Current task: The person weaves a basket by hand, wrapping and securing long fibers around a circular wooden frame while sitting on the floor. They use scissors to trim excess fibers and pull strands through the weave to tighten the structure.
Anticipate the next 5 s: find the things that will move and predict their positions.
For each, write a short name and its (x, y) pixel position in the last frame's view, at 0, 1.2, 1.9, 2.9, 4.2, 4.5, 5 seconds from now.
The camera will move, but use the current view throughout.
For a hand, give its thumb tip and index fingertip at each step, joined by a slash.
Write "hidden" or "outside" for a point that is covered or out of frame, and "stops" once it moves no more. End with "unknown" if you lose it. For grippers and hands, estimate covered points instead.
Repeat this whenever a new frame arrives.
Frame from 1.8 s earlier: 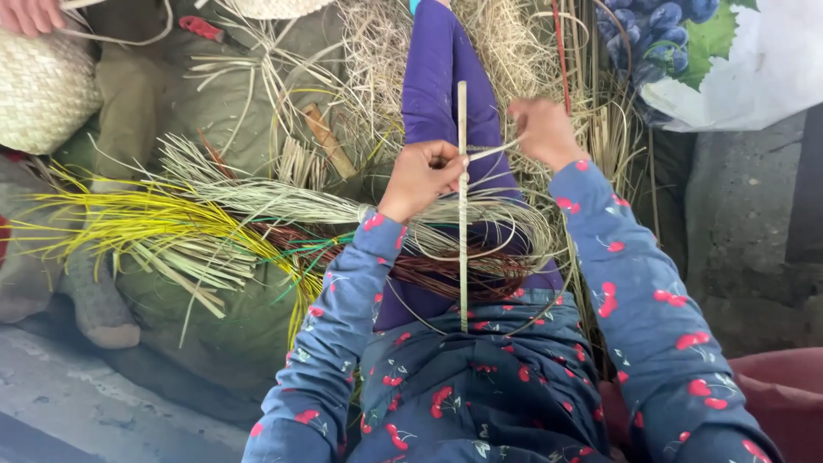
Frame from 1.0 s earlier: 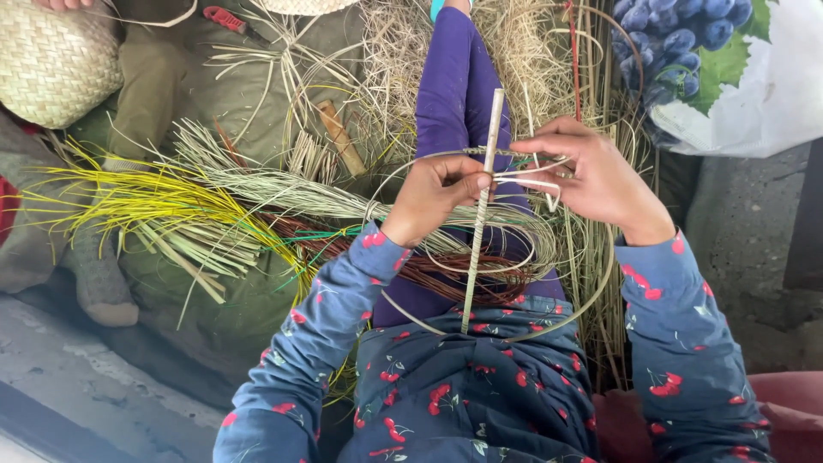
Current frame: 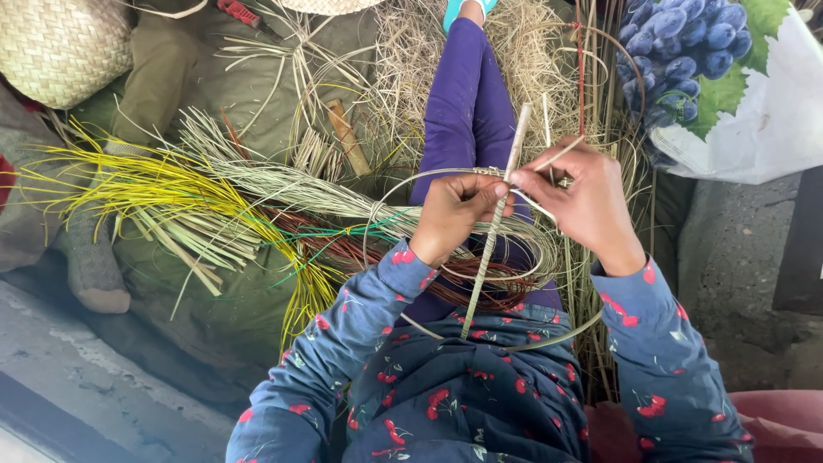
pale flat binding strip: (540, 174) (559, 199) (599, 217) (522, 169) (571, 154) (626, 187) (626, 196)
left hand: (509, 187)/(512, 185) (507, 197)/(502, 196) (518, 201)/(512, 197) (537, 196)/(519, 179) (490, 168)/(500, 159) (489, 172)/(502, 163) (503, 192)/(499, 171)
right hand: (514, 170)/(516, 168) (541, 249)/(529, 230) (542, 204)/(517, 209) (523, 138)/(528, 158) (515, 168)/(513, 169) (510, 168)/(520, 170) (518, 183)/(517, 183)

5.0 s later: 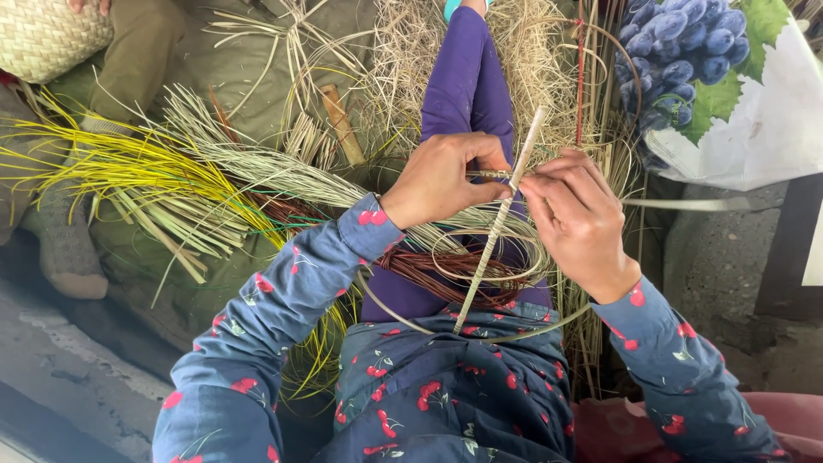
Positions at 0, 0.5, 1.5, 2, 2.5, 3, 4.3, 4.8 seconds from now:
cane hoop frame with wrapped cross stick: (489, 248) (489, 252) (522, 264) (515, 258) (517, 256) (501, 245) (488, 213) (494, 237)
pale flat binding strip: (633, 202) (641, 202) (585, 160) (540, 168) (533, 168) (534, 171) (412, 143) (459, 166)
left hand: (507, 192)/(504, 170) (509, 188)/(505, 177) (555, 220)/(542, 208) (549, 206)/(526, 201) (548, 200)/(535, 186) (529, 174)/(526, 169) (401, 158)/(394, 167) (473, 165)/(463, 159)
right hand: (523, 183)/(523, 183) (545, 189)/(541, 188) (550, 177)/(547, 182) (532, 156)/(525, 151) (556, 172)/(544, 170) (524, 173)/(534, 168) (605, 204)/(581, 201) (554, 197)/(538, 187)

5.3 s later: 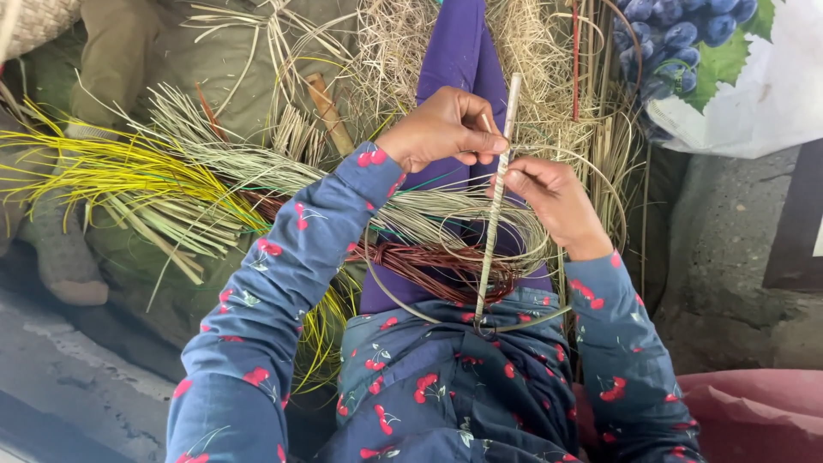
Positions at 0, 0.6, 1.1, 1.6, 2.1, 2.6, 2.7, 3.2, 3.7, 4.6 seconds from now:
cane hoop frame with wrapped cross stick: (492, 234) (519, 245) (541, 245) (496, 221) (464, 231) (466, 233) (466, 231) (479, 235) (495, 236) (474, 233)
pale flat binding strip: (504, 174) (560, 156) (515, 190) (475, 220) (441, 246) (469, 184) (472, 179) (577, 153) (548, 156) (541, 221)
left hand: (506, 153)/(499, 142) (558, 177)/(555, 170) (567, 195)/(564, 202) (515, 129)/(512, 135) (482, 151)/(474, 150) (492, 154)/(479, 154) (494, 154)/(481, 153) (508, 171)/(498, 171) (534, 165)/(529, 163) (499, 146)/(486, 154)
right hand: (506, 170)/(492, 180) (576, 124)/(560, 137) (532, 177)/(521, 181) (529, 145)/(552, 121) (470, 194)/(491, 167) (476, 181)/(472, 167) (482, 169)/(476, 169) (540, 143)/(525, 149) (515, 129)/(495, 125) (520, 159)/(508, 170)

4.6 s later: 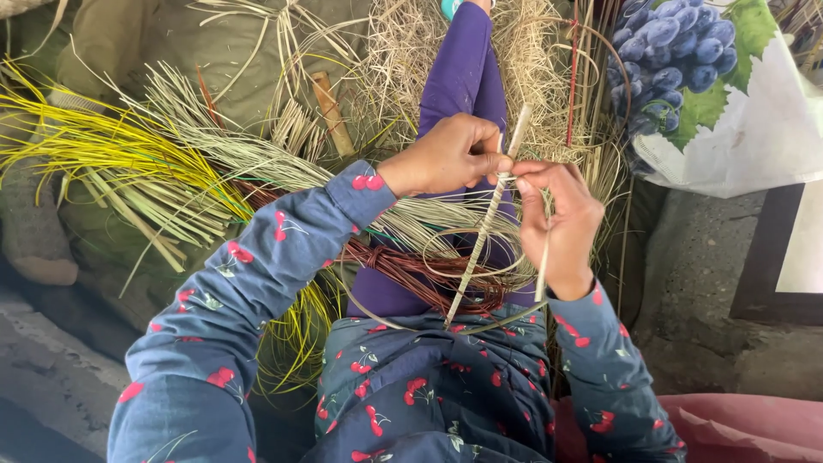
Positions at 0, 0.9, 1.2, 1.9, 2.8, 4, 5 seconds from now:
pale flat binding strip: (545, 238) (486, 206) (506, 188) (564, 193) (557, 146) (519, 210) (519, 146)
left hand: (509, 163)/(495, 169) (517, 177)/(505, 180) (518, 168)/(505, 173) (512, 165)/(500, 172) (494, 157)/(493, 168) (495, 149)/(488, 157) (503, 165)/(511, 152)
right hand: (529, 177)/(517, 187) (535, 175)/(534, 158) (507, 186)/(509, 194) (534, 164)/(527, 165) (551, 148)/(547, 147) (513, 183)/(505, 183) (518, 150)/(520, 139)

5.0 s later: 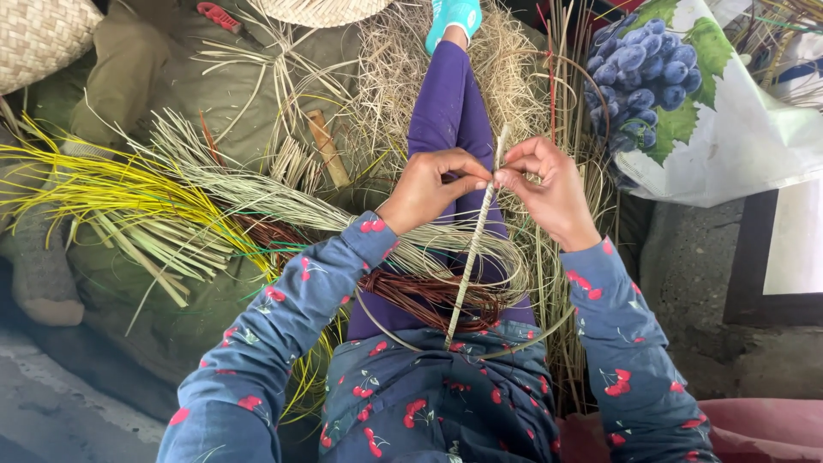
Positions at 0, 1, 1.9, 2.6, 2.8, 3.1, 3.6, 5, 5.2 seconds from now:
pale flat binding strip: (499, 167) (482, 172) (486, 184) (476, 183) (477, 184) (484, 185) (484, 184) (489, 182) (482, 186)
left hand: (485, 185)/(492, 173) (484, 167)/(480, 162) (484, 183)/(484, 185) (462, 166)/(456, 168) (463, 162)/(458, 165) (480, 178)/(476, 171) (485, 182)/(479, 181) (484, 186)/(493, 171) (476, 181)/(480, 144)
right hand: (498, 172)/(499, 161) (492, 189)/(484, 172) (484, 185)/(492, 179) (495, 199)/(506, 216) (494, 200)/(506, 217) (491, 198)/(497, 215) (491, 204)/(498, 221) (499, 180)/(497, 163) (489, 183)/(481, 186)

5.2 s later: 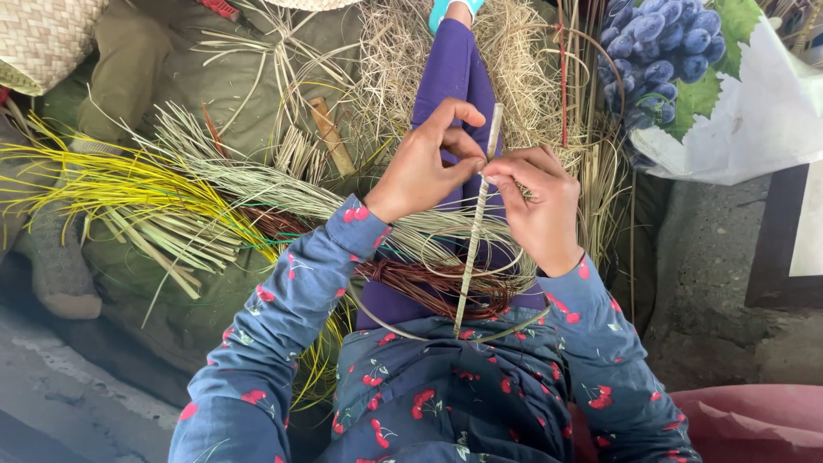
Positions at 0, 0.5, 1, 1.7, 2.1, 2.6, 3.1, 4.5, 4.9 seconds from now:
cane hoop frame with wrapped cross stick: (472, 250) (472, 248) (472, 248) (478, 246) (484, 169) (542, 180) (470, 183) (595, 238) (586, 233)
left hand: (480, 166)/(483, 127) (480, 150)/(497, 146) (478, 155)/(483, 155) (457, 141)/(463, 137) (353, 150)/(358, 151) (459, 271)/(465, 244) (463, 272)/(464, 265) (455, 204)/(450, 246) (451, 208)/(450, 247)
right hand: (493, 168)/(485, 171) (498, 163)/(500, 162) (493, 159)/(519, 137) (500, 200)/(493, 192) (621, 189)/(641, 164) (634, 75)/(620, 75) (581, 230)/(589, 221) (566, 132)/(613, 169) (543, 136)/(584, 166)

